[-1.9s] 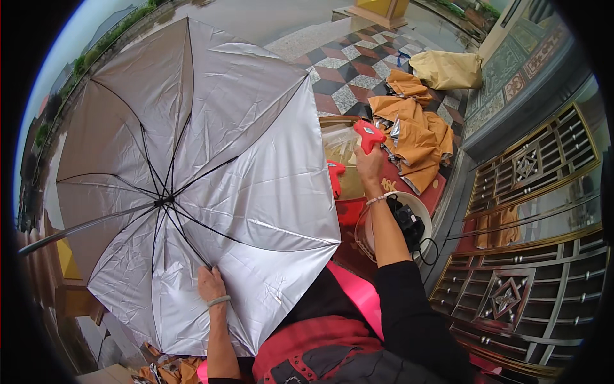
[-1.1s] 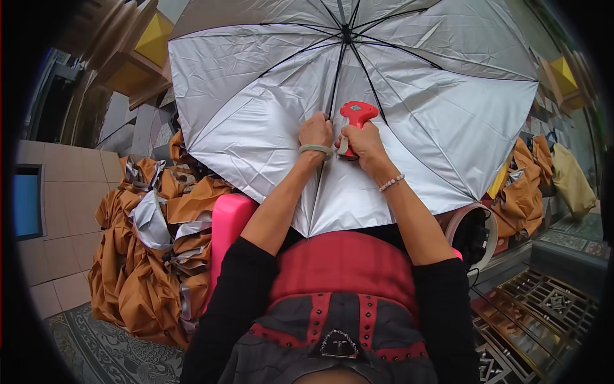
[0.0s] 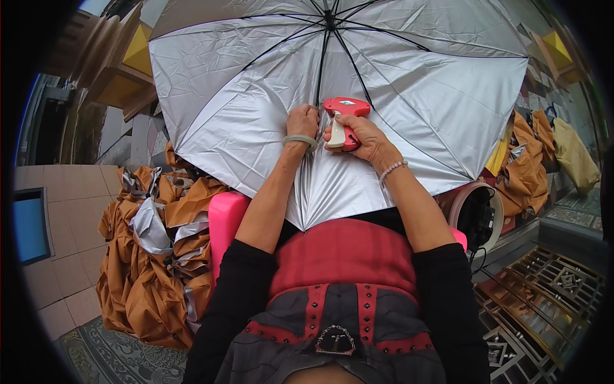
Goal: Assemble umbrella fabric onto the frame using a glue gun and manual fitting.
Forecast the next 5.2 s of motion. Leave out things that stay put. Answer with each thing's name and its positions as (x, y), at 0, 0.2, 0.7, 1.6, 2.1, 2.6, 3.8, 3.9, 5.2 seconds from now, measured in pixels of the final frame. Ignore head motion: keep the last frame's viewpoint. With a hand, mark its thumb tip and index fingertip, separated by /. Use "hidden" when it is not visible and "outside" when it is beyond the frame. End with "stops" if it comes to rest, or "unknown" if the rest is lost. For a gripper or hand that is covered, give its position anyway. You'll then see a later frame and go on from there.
red tagging gun with white trigger: (344, 118) (344, 118) (341, 116) (403, 105) (383, 113) (378, 110) (527, 100) (502, 87) (323, 139)
left hand: (314, 109)/(318, 114) (315, 109)/(319, 113) (316, 111)/(320, 117) (276, 96)/(275, 93) (361, 116)/(363, 114) (355, 113)/(359, 114) (336, 164)/(333, 166) (338, 160)/(336, 161) (329, 137)/(333, 139)
right hand: (339, 116)/(332, 119) (337, 118)/(332, 120) (331, 120)/(328, 120) (391, 108)/(386, 104) (374, 122)/(368, 112) (373, 114)/(361, 110) (527, 112)/(509, 87) (501, 103)/(481, 82) (488, 130)/(488, 134)

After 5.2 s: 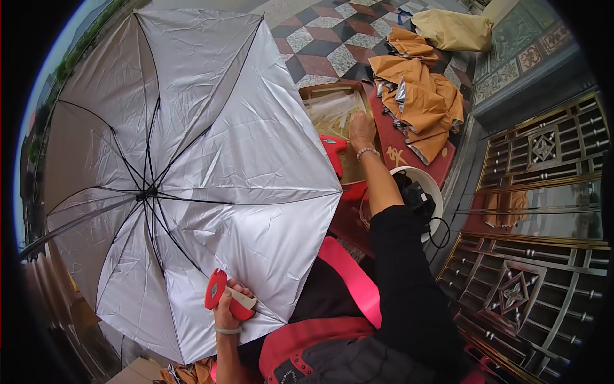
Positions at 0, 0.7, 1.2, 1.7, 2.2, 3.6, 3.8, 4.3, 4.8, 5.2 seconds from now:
open silver-lined umbrella: (178, 187) (178, 187) (178, 187) (178, 187) (178, 187) (178, 187) (178, 187) (178, 187) (178, 187) (188, 195)
red tagging gun with white trigger: (226, 294) (227, 293) (229, 292) (224, 292) (219, 296) (237, 294) (238, 294) (238, 293) (220, 270) (231, 240)
clear strip of plastic fasteners: hidden (359, 107) (375, 84) (213, 244) (223, 264) (209, 259) (212, 262) (214, 264) (183, 251) (190, 217)
left hand: (228, 291)/(234, 282) (230, 290)/(236, 281) (233, 292)/(237, 280) (226, 290)/(229, 273) (217, 293)/(221, 277) (248, 288)/(232, 279) (247, 288)/(232, 280) (246, 287)/(231, 279) (228, 282)/(228, 265) (206, 254)/(200, 255)
right hand: (354, 115)/(357, 117) (364, 118)/(365, 120) (377, 109)/(378, 111) (237, 252)/(237, 248) (242, 275)/(237, 272) (213, 283)/(219, 277) (217, 284)/(220, 277) (221, 281)/(221, 274) (238, 285)/(229, 266) (230, 255)/(232, 245)

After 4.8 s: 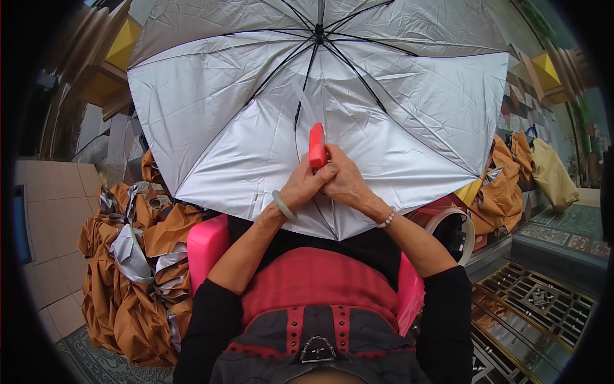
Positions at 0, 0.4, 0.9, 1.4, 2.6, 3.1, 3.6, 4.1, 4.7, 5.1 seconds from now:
open silver-lined umbrella: (318, 79) (315, 77) (315, 82) (321, 83) (322, 88) (322, 96) (324, 99) (316, 82) (321, 87) (319, 90)
red tagging gun with white trigger: (317, 147) (349, 136) (346, 133) (341, 132) (332, 140) (330, 141) (330, 136) (362, 132) (361, 143) (332, 139)
clear strip of plastic fasteners: (304, 101) (340, 88) (343, 97) (338, 93) hidden hidden hidden hidden (352, 100) hidden
left hand: (325, 160)/(324, 151) (295, 127)/(288, 123) (287, 126)/(283, 126) (302, 129)/(302, 129) (305, 128)/(308, 132) (305, 127)/(309, 131) (306, 127)/(309, 132) (279, 117)/(276, 116) (297, 121)/(286, 119) (302, 125)/(301, 127)
right hand: (316, 173)/(320, 152) (339, 145)/(340, 141) (336, 135)/(334, 135) (332, 140)/(329, 137) (324, 142)/(319, 142) (323, 144)/(318, 141) (319, 141)/(315, 140) (355, 153)/(357, 148) (350, 150)/(349, 150) (322, 148)/(323, 147)

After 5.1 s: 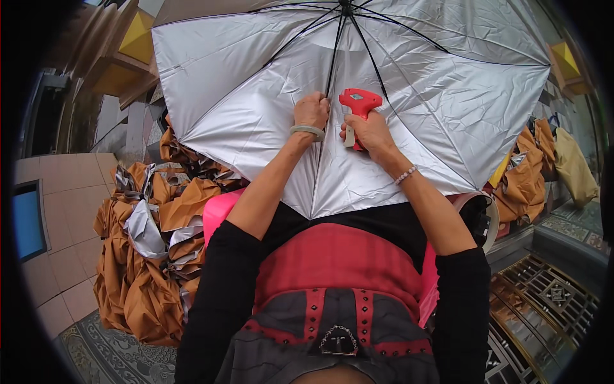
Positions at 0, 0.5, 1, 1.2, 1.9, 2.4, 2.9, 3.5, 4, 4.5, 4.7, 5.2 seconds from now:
red tagging gun with white trigger: (358, 110) (354, 109) (355, 108) (354, 108) (373, 103) (396, 114) (379, 117) (354, 110) (358, 109) (357, 108) (375, 102) (405, 107)
clear strip of plastic fasteners: hidden hidden hidden hidden (331, 73) hidden hidden hidden hidden hidden (348, 60) hidden
left hand: (326, 99)/(325, 100) (327, 97)/(327, 100) (328, 98)/(329, 102) (328, 98)/(329, 102) (313, 95)/(311, 94) (288, 83)/(278, 80) (332, 96)/(326, 98) (330, 101)/(329, 103) (328, 101)/(331, 104) (332, 101)/(331, 102) (321, 97)/(317, 95) (278, 79)/(270, 77)
right hand: (348, 119)/(349, 119) (344, 107)/(341, 110) (350, 105)/(342, 108) (348, 105)/(341, 107) (369, 119)/(370, 117) (387, 118)/(386, 119) (369, 121)/(369, 122) (344, 112)/(342, 115) (351, 108)/(345, 111) (346, 112)/(343, 112) (366, 110)/(363, 112) (396, 111)/(394, 114)

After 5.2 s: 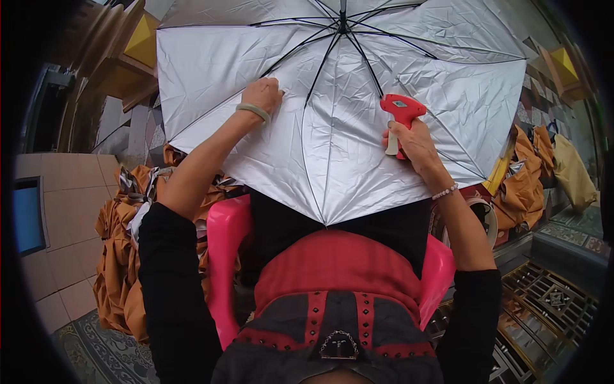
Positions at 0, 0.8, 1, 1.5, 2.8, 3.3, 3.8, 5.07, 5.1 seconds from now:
red tagging gun with white trigger: (401, 117) (366, 114) (356, 112) (356, 116) (412, 115) (388, 119) (363, 115) stops
left hand: (278, 89)/(270, 86) (329, 107)/(328, 112) (328, 107)/(329, 112) (327, 107)/(329, 112) (281, 94)/(279, 95) (328, 102)/(319, 105) (334, 108)/(335, 113) stops
right hand: (392, 121)/(391, 124) (354, 119)/(355, 121) (344, 117)/(345, 118) (351, 115)/(345, 116) (409, 129)/(411, 127) (380, 124)/(379, 127) (351, 119)/(352, 121) (356, 116)/(350, 119) (356, 116)/(350, 119)

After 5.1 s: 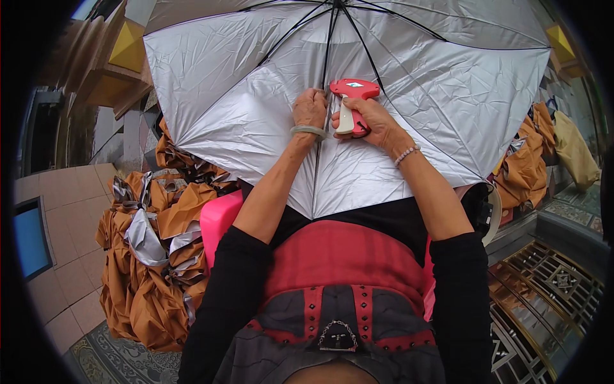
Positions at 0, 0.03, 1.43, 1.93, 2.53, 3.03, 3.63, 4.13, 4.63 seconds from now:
open silver-lined umbrella: (338, 58) (337, 58) (329, 57) (325, 52) (328, 53) (328, 55) (328, 57) (327, 56) (329, 49)
red tagging gun with white trigger: (352, 101) (352, 101) (401, 104) (390, 103) (346, 98) (350, 103) (349, 103) (345, 100) (399, 78)
clear strip of plastic fasteners: hidden hidden hidden (373, 61) hidden hidden hidden hidden (363, 34)
left hand: (320, 93)/(322, 95) (319, 93)/(322, 96) (263, 85)/(261, 84) (316, 90)/(306, 93) (319, 96)/(322, 99) (320, 95)/(322, 100) (319, 96)/(322, 102) (321, 98)/(323, 104) (293, 89)/(292, 90)
right hand: (346, 100)/(340, 104) (345, 100)/(340, 104) (401, 119)/(408, 114) (379, 109)/(379, 111) (335, 104)/(335, 106) (345, 100)/(339, 104) (343, 102)/(336, 103) (336, 104)/(332, 106) (392, 99)/(394, 93)

